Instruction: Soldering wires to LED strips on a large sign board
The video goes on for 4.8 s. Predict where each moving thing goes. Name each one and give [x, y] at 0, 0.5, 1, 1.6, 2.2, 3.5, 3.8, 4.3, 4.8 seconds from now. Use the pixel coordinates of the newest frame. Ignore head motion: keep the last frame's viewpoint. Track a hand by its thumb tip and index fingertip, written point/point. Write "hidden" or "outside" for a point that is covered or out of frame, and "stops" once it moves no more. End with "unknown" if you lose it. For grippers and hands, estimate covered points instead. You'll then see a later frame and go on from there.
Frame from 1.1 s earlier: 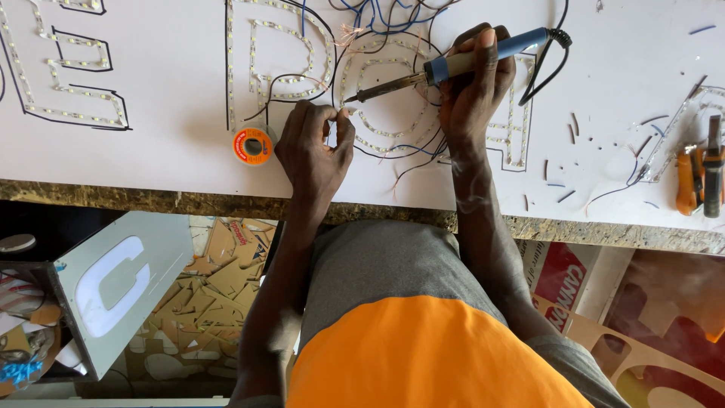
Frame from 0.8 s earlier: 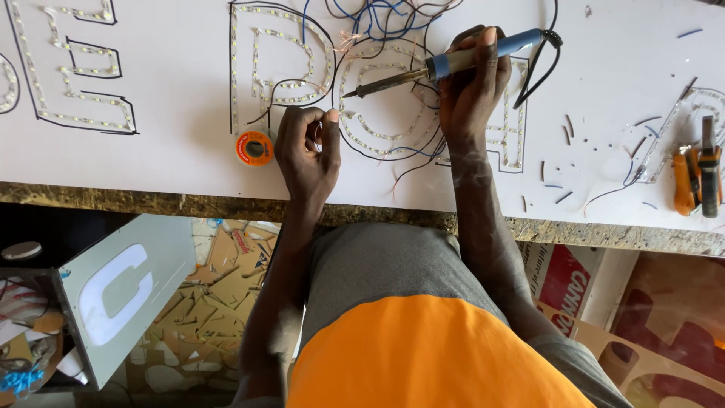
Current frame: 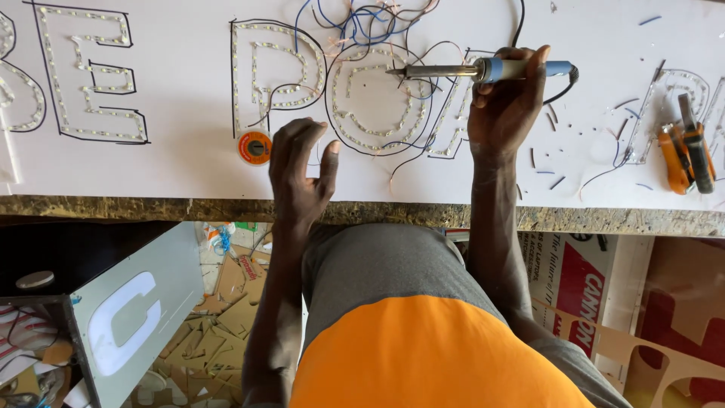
blue and grey soldering iron: [487, 70] [494, 71] [493, 63] [472, 58] [464, 58] [433, 63] [420, 64] stops
orange solder spool: [255, 147] [258, 148] [261, 148] [165, 102] stops
short black wire: [273, 91] [273, 91] [222, 60] [26, 63] [164, 77] [325, 86] stops
left hand: [331, 143]/[324, 127] [262, 129]/[260, 114] [225, 112]/[229, 100] [81, 86]/[41, 82] [210, 135]/[190, 99] [326, 119]/[324, 120] [328, 117]/[327, 119] [329, 115]/[328, 120] [325, 120]/[328, 123]
right hand: [545, 52]/[512, 57] [552, 53]/[521, 58] [547, 44]/[513, 50] [526, 32]/[495, 41] [521, 34]/[489, 37] [463, 33]/[445, 53] [446, 31]/[433, 52] stops

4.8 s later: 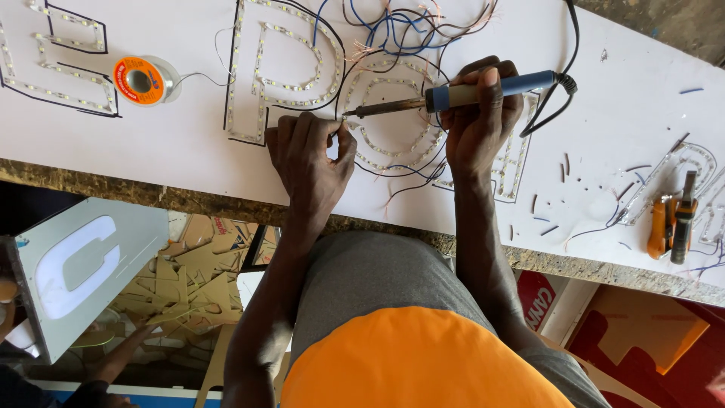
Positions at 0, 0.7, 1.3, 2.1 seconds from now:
blue and grey soldering iron: [451, 96] [463, 91] [494, 106] [501, 124]
right hand: [491, 71]/[469, 86] [512, 68]/[484, 79] [557, 92]/[522, 94] [551, 123]/[524, 119]

